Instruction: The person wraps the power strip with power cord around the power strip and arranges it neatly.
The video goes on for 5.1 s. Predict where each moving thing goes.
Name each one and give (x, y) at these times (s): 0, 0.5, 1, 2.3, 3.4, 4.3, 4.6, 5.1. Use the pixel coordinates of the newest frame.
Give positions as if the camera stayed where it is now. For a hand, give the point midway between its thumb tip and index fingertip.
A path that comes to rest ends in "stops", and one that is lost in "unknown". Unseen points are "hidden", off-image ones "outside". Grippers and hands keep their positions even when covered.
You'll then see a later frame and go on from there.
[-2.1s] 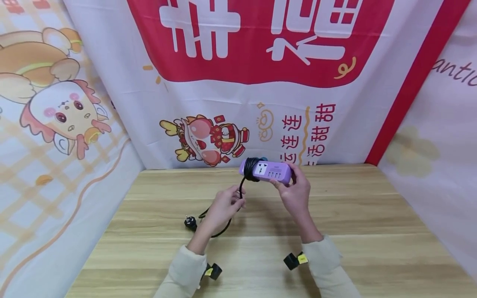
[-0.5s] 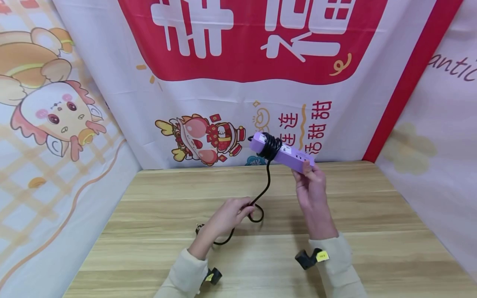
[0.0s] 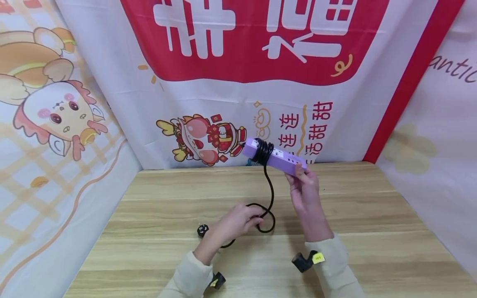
purple power strip with black cord: (274, 158) (273, 159) (272, 161) (257, 178) (238, 212) (255, 197) (258, 188) (261, 182)
left hand: (259, 221) (259, 228) (258, 233) (235, 197) (221, 189) (220, 186) (226, 189) (237, 191)
right hand: (292, 159) (290, 160) (290, 161) (279, 168) (253, 195) (262, 187) (265, 181) (266, 178)

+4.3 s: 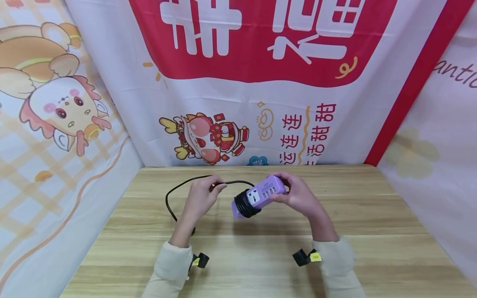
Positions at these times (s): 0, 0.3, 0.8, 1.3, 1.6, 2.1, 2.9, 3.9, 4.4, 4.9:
purple power strip with black cord: (257, 196) (260, 188) (263, 181) (263, 179) (264, 176) (266, 171) (286, 159) (278, 162) (260, 173) (252, 190)
left hand: (223, 185) (229, 188) (239, 190) (243, 192) (244, 194) (246, 193) (260, 214) (254, 211) (248, 206) unknown
right hand: (264, 186) (268, 181) (269, 178) (270, 176) (271, 174) (276, 169) (299, 160) (297, 159) (281, 166) (272, 174)

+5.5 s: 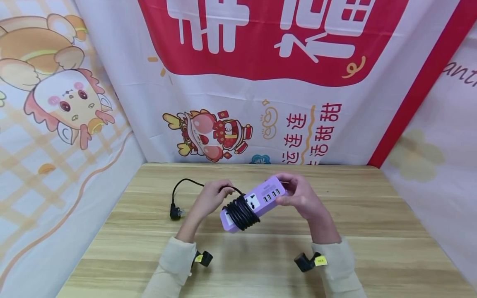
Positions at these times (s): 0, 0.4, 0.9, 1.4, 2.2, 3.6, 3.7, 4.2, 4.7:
purple power strip with black cord: (253, 204) (252, 206) (248, 208) (244, 208) (255, 184) (274, 164) (271, 164) (254, 175) (245, 197)
left hand: (230, 190) (228, 190) (230, 190) (229, 188) (240, 184) (259, 208) (258, 207) (247, 200) unknown
right hand: (266, 191) (263, 197) (256, 204) (250, 205) (262, 184) (287, 166) (286, 166) (271, 172) (262, 187)

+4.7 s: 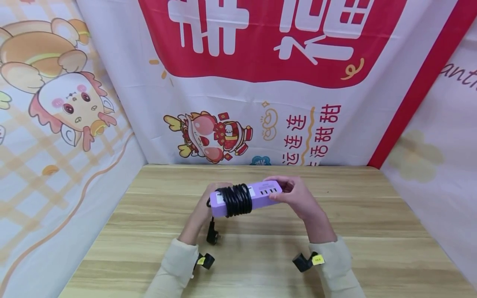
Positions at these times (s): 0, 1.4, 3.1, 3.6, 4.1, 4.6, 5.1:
purple power strip with black cord: (245, 198) (244, 213) (257, 174) (246, 186) (240, 200) (236, 210) (238, 217)
right hand: (262, 188) (251, 205) (271, 171) (262, 178) (255, 188) (249, 196) (247, 206)

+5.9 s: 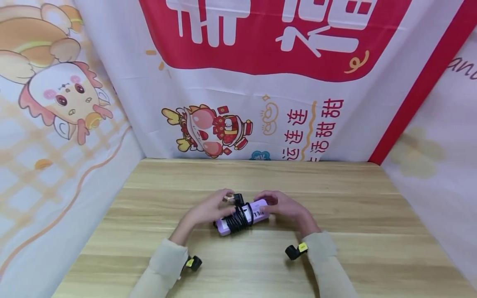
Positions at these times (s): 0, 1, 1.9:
purple power strip with black cord: (242, 217) (247, 215) (248, 205)
left hand: (231, 201) (230, 211) (232, 203)
right hand: (252, 203) (246, 203) (263, 195)

